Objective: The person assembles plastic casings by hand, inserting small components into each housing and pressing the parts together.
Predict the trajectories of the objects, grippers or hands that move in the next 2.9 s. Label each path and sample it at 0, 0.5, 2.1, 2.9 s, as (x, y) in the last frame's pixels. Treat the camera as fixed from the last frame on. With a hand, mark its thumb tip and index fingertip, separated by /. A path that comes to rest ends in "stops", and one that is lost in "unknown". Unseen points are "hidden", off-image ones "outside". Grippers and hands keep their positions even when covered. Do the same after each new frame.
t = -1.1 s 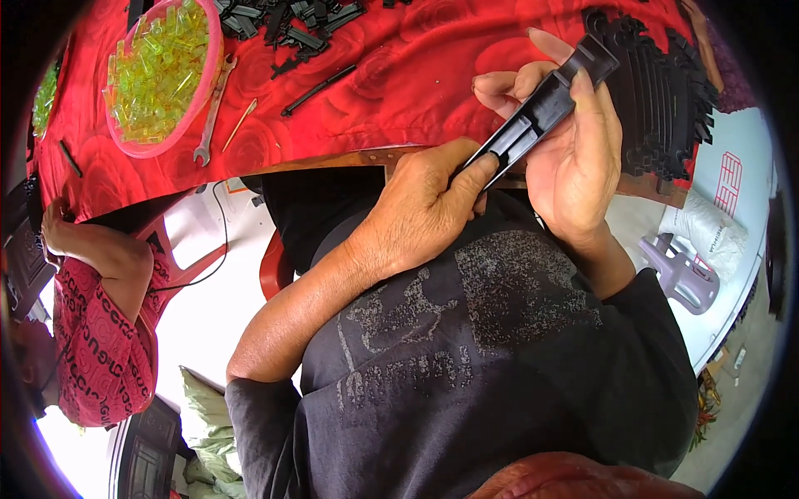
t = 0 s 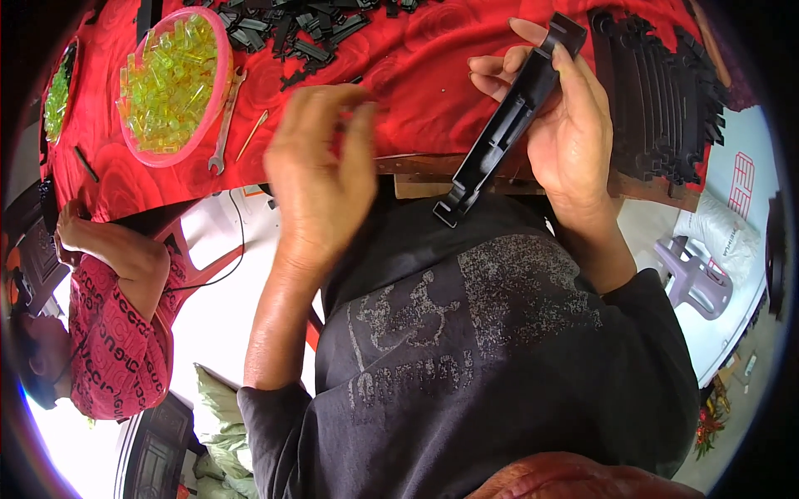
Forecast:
long black plastic housing: (512, 120) (515, 111) (463, 104) (445, 117)
thin black pen-like tool: (351, 82) (331, 96) (441, 127) (405, 129)
left hand: (370, 112)/(363, 95) (317, 111)/(310, 103) (442, 145)/(419, 157) (400, 142)/(383, 144)
right hand: (569, 51)/(512, 24) (550, 31)/(497, 17) (440, 82)/(431, 46) (455, 141)/(429, 102)

